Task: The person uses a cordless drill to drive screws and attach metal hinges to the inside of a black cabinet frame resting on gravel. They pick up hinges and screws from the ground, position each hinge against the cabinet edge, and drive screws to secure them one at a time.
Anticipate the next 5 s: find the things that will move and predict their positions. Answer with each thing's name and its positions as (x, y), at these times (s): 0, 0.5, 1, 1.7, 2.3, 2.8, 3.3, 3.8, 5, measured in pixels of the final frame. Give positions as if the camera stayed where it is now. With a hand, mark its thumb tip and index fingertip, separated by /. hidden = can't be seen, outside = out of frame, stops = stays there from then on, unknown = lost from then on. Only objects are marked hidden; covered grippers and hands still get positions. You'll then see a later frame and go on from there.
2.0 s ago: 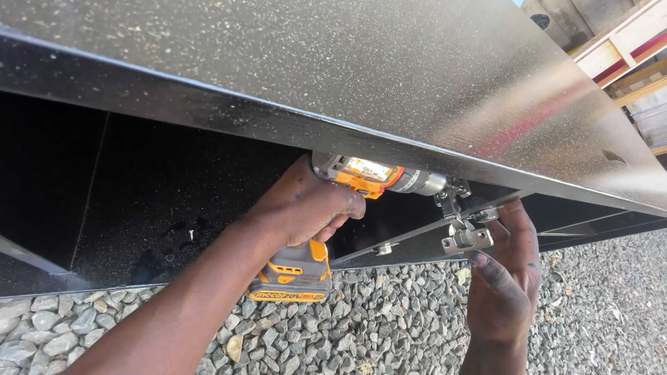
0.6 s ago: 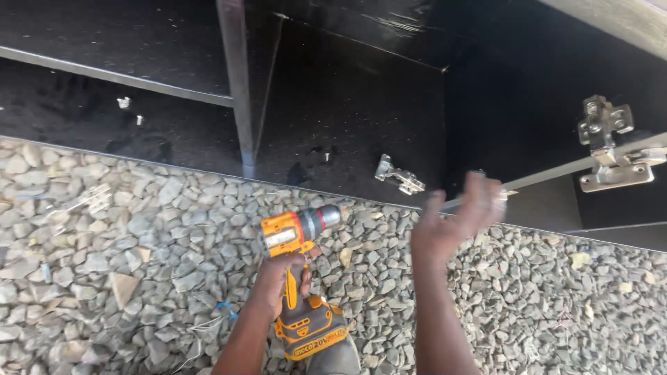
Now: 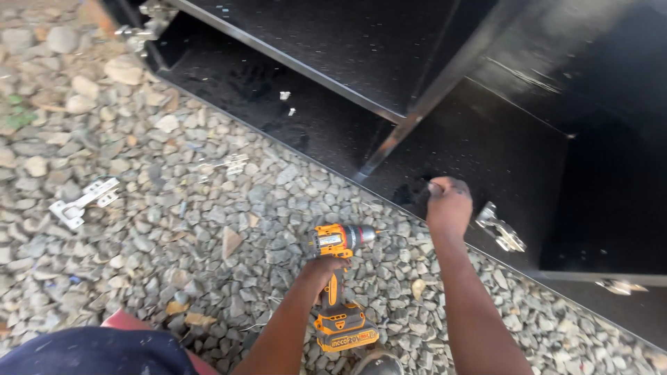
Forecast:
orange cordless drill: (337, 281) (332, 282) (332, 282) (332, 282) (332, 282) (332, 282) (332, 282) (367, 298) (435, 312)
silver cabinet hinge: (499, 229) (499, 229) (499, 229) (499, 229) (485, 228) (470, 241) (472, 214) (491, 231) (491, 231)
small silver screw: (430, 186) (377, 177) (439, 207) (448, 229) (426, 199) stops
small silver screw: (292, 110) (292, 110) (346, 175) (414, 207) (397, 224) (391, 210) (343, 185) (333, 181) (402, 218)
left hand: (347, 264)/(332, 261) (295, 113)/(286, 104) (343, 169)/(350, 177) (419, 208)/(422, 197) (409, 226)/(403, 223) (401, 211)/(398, 213) (348, 188)/(346, 189) (340, 185)/(339, 183) (404, 210)/(409, 214)
right hand: (432, 186)/(431, 185) (394, 179)/(381, 172) (443, 209)/(440, 200) (445, 233)/(445, 224) (472, 237)/(483, 218) (459, 242)/(461, 235) (459, 214)/(476, 216) (344, 297)/(360, 275) (406, 323)/(407, 312)

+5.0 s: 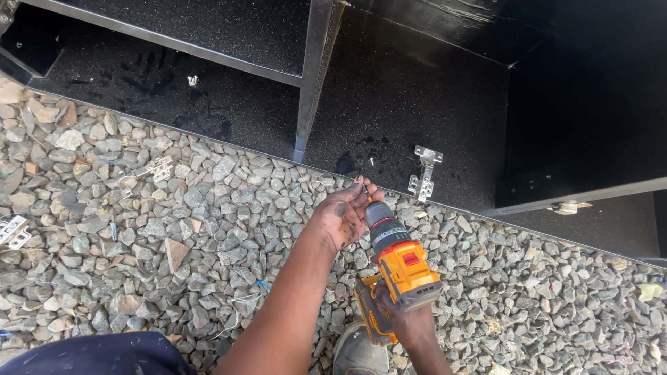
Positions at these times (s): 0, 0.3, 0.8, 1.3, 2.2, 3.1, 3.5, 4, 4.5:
orange cordless drill: (396, 273) (393, 274) (390, 271) (396, 267) (429, 231) (376, 225) (390, 232) (412, 241) (440, 246)
silver cabinet hinge: (424, 173) (424, 173) (424, 173) (424, 173) (424, 173) (438, 186) (453, 198) (501, 235) (562, 218)
small silver screw: (365, 189) (362, 187) (361, 186) (376, 187) (477, 157) (435, 165) (449, 164) (482, 179) (512, 185)
left hand: (357, 179)/(365, 182) (354, 180)/(363, 181) (354, 177)/(364, 180) (371, 178)/(382, 185) (409, 255)/(413, 225) (377, 211)/(382, 211) (388, 215)/(397, 214) (416, 229)/(419, 224) (448, 235)/(447, 231)
right hand: (382, 290)/(381, 280) (380, 293)/(381, 278) (377, 290)/(385, 268) (378, 289)/(384, 272) (399, 255)/(447, 223) (436, 213)/(454, 214) (444, 198)/(464, 179) (515, 243)/(500, 263) (554, 239)/(569, 237)

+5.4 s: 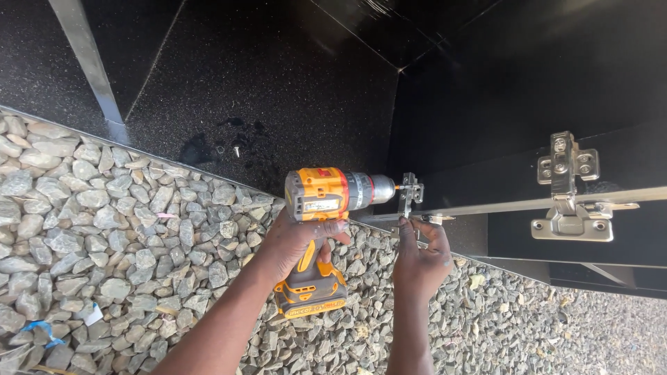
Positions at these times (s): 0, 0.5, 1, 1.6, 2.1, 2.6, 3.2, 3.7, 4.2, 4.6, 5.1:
orange cordless drill: (315, 234) (314, 229) (315, 227) (316, 222) (320, 208) (324, 206) (328, 208) (331, 209) (165, 241) (146, 241) (152, 249)
small silver screw: (237, 151) (237, 151) (237, 151) (237, 151) (237, 151) (237, 151) (237, 151) (237, 151) (237, 151) (230, 153) (258, 163)
left hand: (346, 228)/(334, 209) (348, 222)/(338, 205) (349, 220)/(343, 204) (353, 216)/(349, 205) (345, 210)/(346, 199) (346, 211)/(349, 197) (354, 211)/(355, 199) (361, 210)/(351, 200) (187, 213)/(185, 214) (165, 214)/(175, 208) (183, 224)/(191, 216)
right hand: (405, 224)/(411, 226) (404, 221)/(407, 224) (403, 217)/(409, 220) (403, 218)/(410, 223) (404, 219)/(411, 222) (403, 219)/(410, 225) (404, 215)/(410, 222) (412, 214)/(415, 221) (247, 159)/(266, 140) (261, 153)/(257, 150) (297, 167)/(295, 159)

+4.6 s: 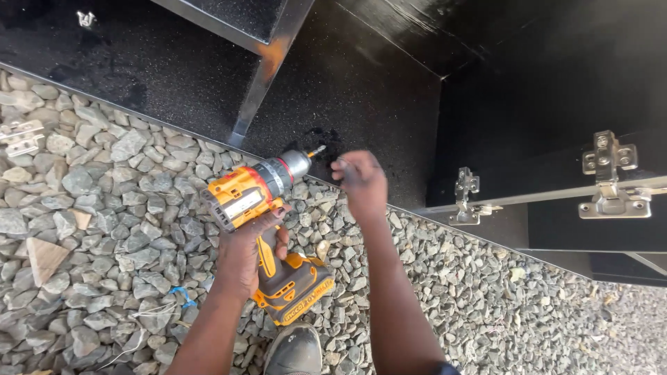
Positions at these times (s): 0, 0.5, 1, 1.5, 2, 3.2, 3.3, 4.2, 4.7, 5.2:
orange cordless drill: (267, 235) (270, 238) (305, 248) (335, 254) (352, 252) (395, 237) (397, 235) (401, 234) (406, 238) (383, 246)
small silver screw: (340, 165) (370, 174) (390, 190) (414, 201) (429, 204) (467, 210) (470, 209) (474, 204) (481, 205) hidden
left hand: (284, 214)/(286, 209) (304, 222)/(303, 216) (333, 234)/(328, 223) (361, 245)/(353, 230) (378, 242)/(373, 228) (423, 235)/(426, 232) (425, 234)/(426, 232) (427, 230)/(428, 230) (432, 236)/(436, 224) (408, 231)/(407, 222)
right hand: (345, 164)/(341, 161) (381, 176)/(377, 170) (403, 185)/(396, 182) (425, 198)/(418, 197) (495, 234)/(517, 238) (492, 243)/(507, 243) (493, 243)/(507, 243) (495, 233)/(508, 241) (500, 238)/(512, 244) (477, 222)/(492, 232)

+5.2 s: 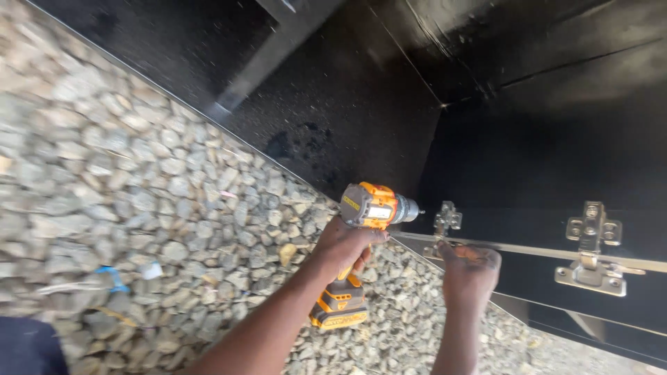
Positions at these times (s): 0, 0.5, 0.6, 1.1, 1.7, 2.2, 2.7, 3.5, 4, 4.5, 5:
orange cordless drill: (360, 245) (90, 244) outside outside outside outside stops
bunch of small silver screws: hidden outside outside outside outside outside (97, 73) (115, 63) (99, 60) (63, 57) hidden
left hand: (383, 237)/(382, 229) (194, 197)/(212, 186) (140, 174)/(175, 167) (43, 163)/(62, 172) (36, 80)/(57, 110) outside/(96, 4) (53, 28)/(103, 35) (70, 9)/(121, 22) (57, 5)/(109, 19) (3, 10)/(49, 12) outside
right hand: (444, 245)/(454, 257) (305, 146)/(309, 123) (216, 116)/(212, 82) outside outside outside outside outside outside outside outside

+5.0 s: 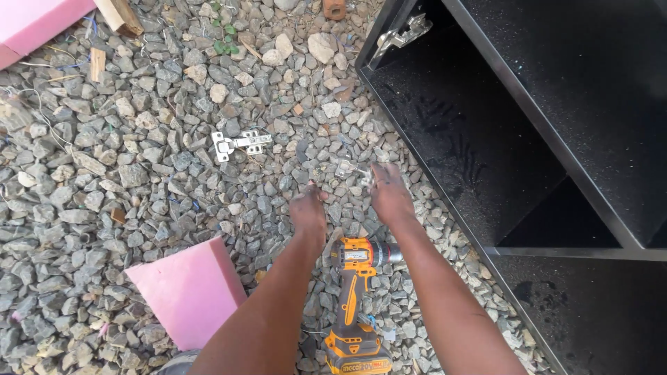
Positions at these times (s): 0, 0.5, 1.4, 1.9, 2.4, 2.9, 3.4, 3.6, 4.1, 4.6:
orange cordless drill: (353, 297) (353, 297) (326, 209) (345, 238) outside outside outside outside outside outside
silver cabinet hinge: (360, 174) (346, 179) (328, 226) (314, 276) outside outside outside outside outside outside
silver cabinet hinge: (241, 144) (227, 133) (306, 149) (292, 218) outside hidden hidden outside outside outside
left hand: (309, 185)/(326, 196) (249, 148)/(241, 133) (282, 180)/(276, 193) (231, 234)/(221, 258) outside outside outside outside outside outside
right hand: (371, 188)/(373, 164) (366, 201)/(364, 152) (331, 217)/(333, 226) (316, 265)/(317, 263) outside outside outside outside outside outside

